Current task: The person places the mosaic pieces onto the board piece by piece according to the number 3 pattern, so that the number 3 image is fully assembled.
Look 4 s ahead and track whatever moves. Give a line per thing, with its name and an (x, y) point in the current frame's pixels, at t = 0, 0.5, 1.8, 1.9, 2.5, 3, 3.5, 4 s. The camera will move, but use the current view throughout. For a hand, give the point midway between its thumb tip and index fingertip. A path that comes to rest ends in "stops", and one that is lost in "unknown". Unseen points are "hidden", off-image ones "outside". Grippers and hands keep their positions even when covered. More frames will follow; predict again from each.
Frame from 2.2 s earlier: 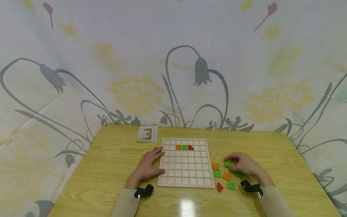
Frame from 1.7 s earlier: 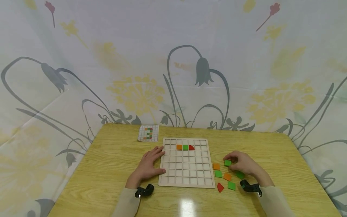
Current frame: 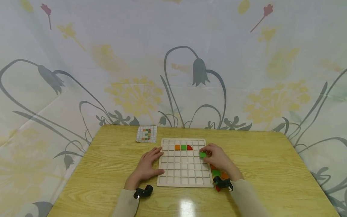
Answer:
green square tile: (203, 155) (193, 154) (190, 154) stops
right hand: (202, 155) (194, 154) (191, 153) (191, 153) (191, 152) (191, 152) (192, 151) (197, 149)

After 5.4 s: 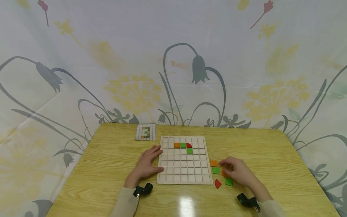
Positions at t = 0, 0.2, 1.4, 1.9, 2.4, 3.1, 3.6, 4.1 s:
orange square tile: (224, 173) (224, 173) (225, 171) (222, 167) (213, 164) (202, 159) (193, 157) (191, 157)
right hand: (221, 166) (221, 168) (221, 170) (219, 167) (211, 164) (199, 159) (191, 156) (190, 157)

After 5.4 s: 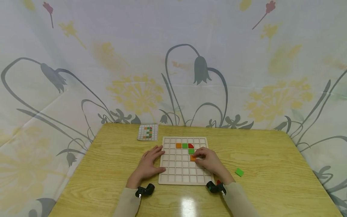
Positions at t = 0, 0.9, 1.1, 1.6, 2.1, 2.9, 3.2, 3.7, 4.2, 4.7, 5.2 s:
right hand: (195, 159) (194, 158) (194, 158) (194, 158) (193, 157) (196, 154) (200, 154) (212, 156) (231, 162) (239, 168) (238, 170)

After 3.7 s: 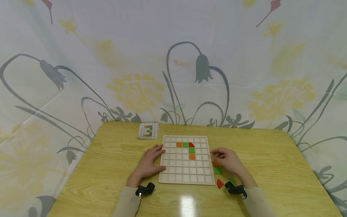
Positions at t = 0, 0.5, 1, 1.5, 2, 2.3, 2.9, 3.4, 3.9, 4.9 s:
right hand: (213, 155) (232, 161) (240, 168) (238, 170) (236, 172) (237, 172) (235, 172) (236, 172) (237, 168) (235, 169)

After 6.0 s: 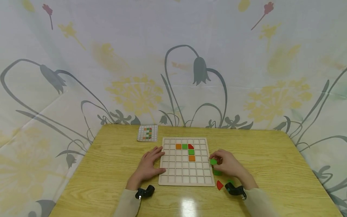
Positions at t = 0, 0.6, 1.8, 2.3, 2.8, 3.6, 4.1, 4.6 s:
green square tile: (213, 162) (201, 159) (186, 157) stops
right hand: (213, 163) (200, 161) (186, 158) (185, 158) (185, 158) (186, 157) (191, 154) (200, 155)

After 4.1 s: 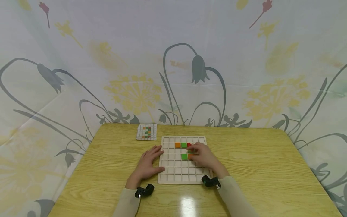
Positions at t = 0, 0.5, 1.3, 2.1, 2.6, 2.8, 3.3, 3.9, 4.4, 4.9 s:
green square tile: (230, 181) (230, 181) (230, 181) (230, 181) (230, 181) (230, 181) (229, 178) (227, 175) (228, 174) (227, 172)
right hand: (190, 153) (199, 153) (210, 160) (223, 168) (228, 176) (228, 177) (225, 176) (224, 175) (226, 174) (225, 171)

